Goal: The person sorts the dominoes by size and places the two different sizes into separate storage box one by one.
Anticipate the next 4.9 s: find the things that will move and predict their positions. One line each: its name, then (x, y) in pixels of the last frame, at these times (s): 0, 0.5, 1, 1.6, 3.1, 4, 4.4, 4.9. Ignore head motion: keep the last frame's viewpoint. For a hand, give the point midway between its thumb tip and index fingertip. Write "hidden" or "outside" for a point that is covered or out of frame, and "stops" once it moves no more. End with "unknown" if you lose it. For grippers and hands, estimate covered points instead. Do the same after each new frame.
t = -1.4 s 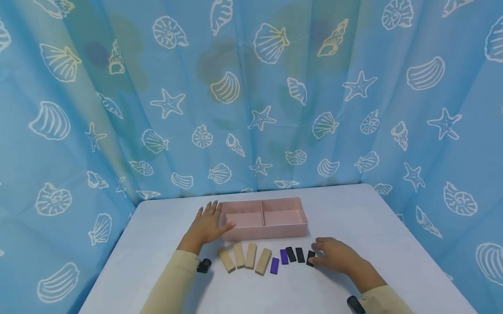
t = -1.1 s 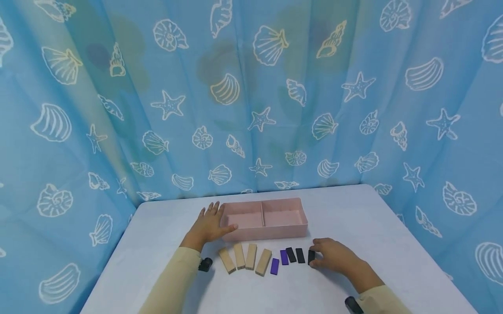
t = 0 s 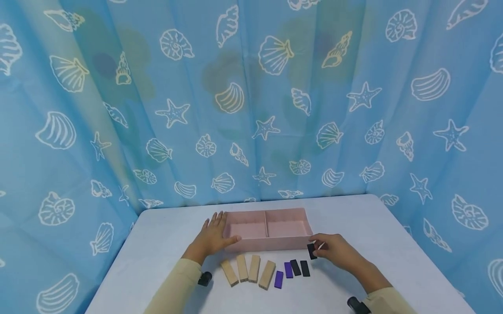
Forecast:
black domino: (312, 251) (286, 224) (277, 219) (275, 225) (270, 227) stops
right hand: (312, 244) (288, 217) (279, 213) (277, 219) (273, 226) (287, 223) (295, 221) (304, 226)

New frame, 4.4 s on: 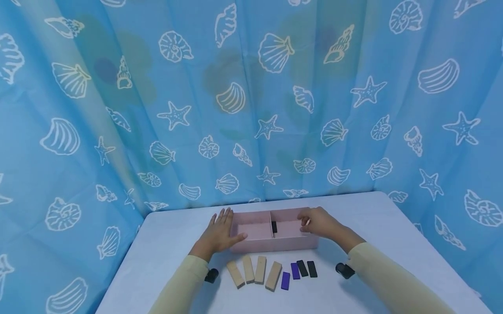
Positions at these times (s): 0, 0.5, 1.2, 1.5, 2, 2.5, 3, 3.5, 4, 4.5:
right hand: (301, 221) (309, 226) (314, 246) (314, 254) (314, 260) stops

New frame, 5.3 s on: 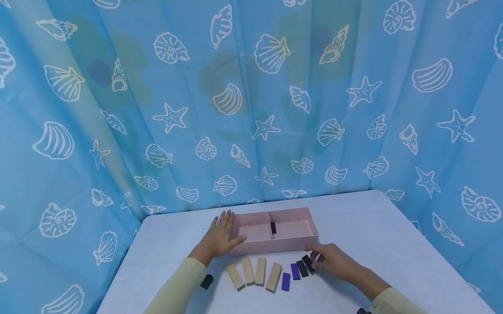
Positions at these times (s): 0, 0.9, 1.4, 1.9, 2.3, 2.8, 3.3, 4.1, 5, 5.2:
black domino: (308, 263) (301, 242) (294, 227) (287, 223) (282, 222) (280, 224) stops
right hand: (309, 255) (303, 235) (297, 220) (289, 217) (285, 216) (284, 218) (286, 222) stops

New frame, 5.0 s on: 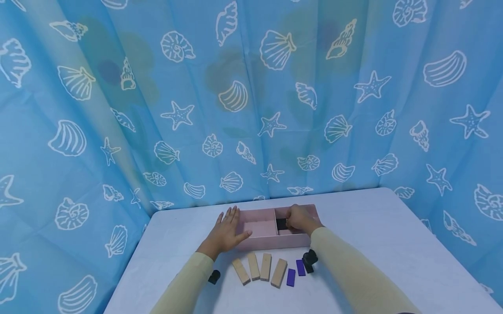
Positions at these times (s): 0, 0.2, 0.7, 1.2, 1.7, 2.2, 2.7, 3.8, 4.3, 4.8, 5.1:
right hand: (290, 221) (290, 221) (295, 218) (297, 217) (299, 219) (303, 223) (305, 231) (309, 253) (309, 258) stops

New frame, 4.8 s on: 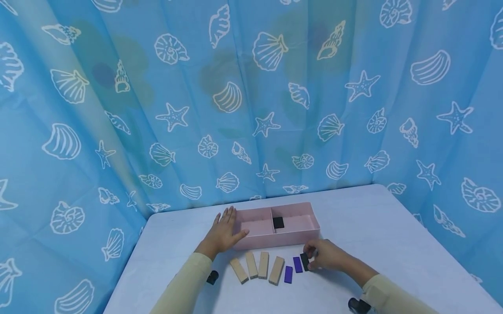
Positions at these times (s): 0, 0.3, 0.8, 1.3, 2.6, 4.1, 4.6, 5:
black domino: (305, 262) (304, 262) (303, 260) (304, 255) (299, 227) (290, 217) stops
right hand: (308, 256) (308, 256) (304, 251) (304, 247) (301, 221) (292, 211) stops

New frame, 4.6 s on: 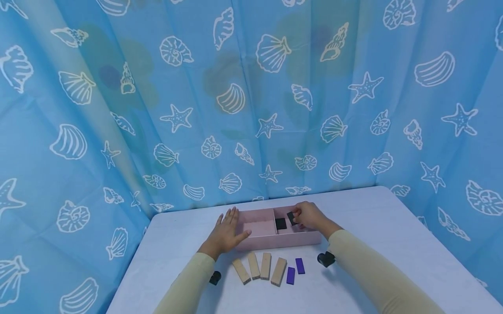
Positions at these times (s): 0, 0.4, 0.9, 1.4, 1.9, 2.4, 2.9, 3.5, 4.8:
right hand: (295, 214) (293, 215) (294, 218) (295, 219) (294, 219) (294, 218) (293, 223) stops

